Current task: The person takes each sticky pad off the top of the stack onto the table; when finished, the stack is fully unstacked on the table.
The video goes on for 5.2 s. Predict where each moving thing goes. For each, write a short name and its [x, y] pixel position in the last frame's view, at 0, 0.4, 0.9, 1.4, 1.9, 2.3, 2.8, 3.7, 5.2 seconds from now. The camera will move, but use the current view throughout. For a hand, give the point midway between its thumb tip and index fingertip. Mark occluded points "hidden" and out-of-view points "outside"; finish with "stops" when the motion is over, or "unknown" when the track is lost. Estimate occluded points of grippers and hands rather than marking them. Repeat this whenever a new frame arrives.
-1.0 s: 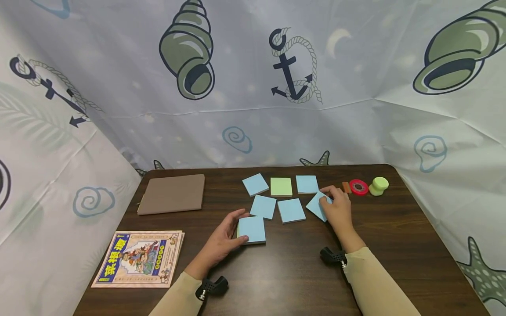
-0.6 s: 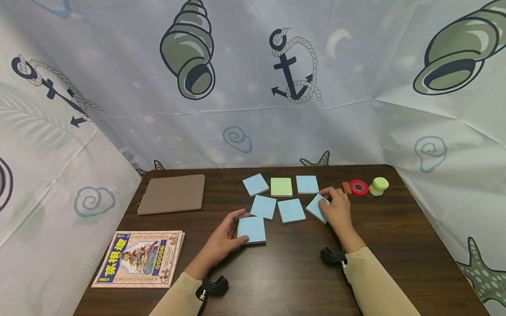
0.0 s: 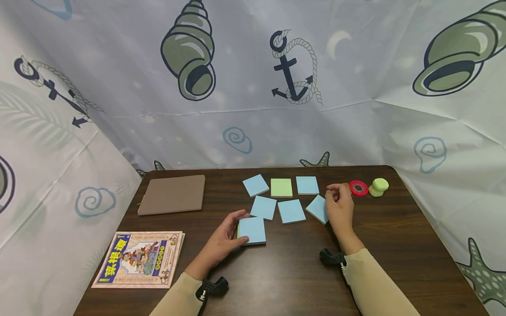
blue sticky pad: [252, 230] [252, 230] [252, 230] [252, 229] [252, 230] [252, 230] [256, 230] [289, 223] [294, 243]
right hand: [321, 189] [302, 190] [259, 217] [250, 227] [251, 226] [251, 227] [255, 227] [291, 217] [288, 228]

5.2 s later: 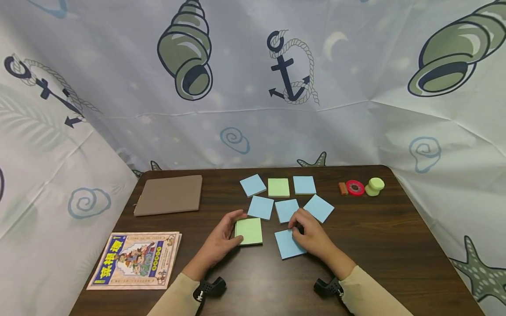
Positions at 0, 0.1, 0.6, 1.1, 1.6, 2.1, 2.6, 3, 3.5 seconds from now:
green sticky pad: [248, 232] [248, 232] [248, 232] [248, 232] [247, 232] [250, 237] [255, 238] [256, 241] [258, 260]
right hand: [285, 228] [285, 227] [276, 220] [250, 221] [244, 231] [247, 233] [250, 228] [250, 232] [247, 248]

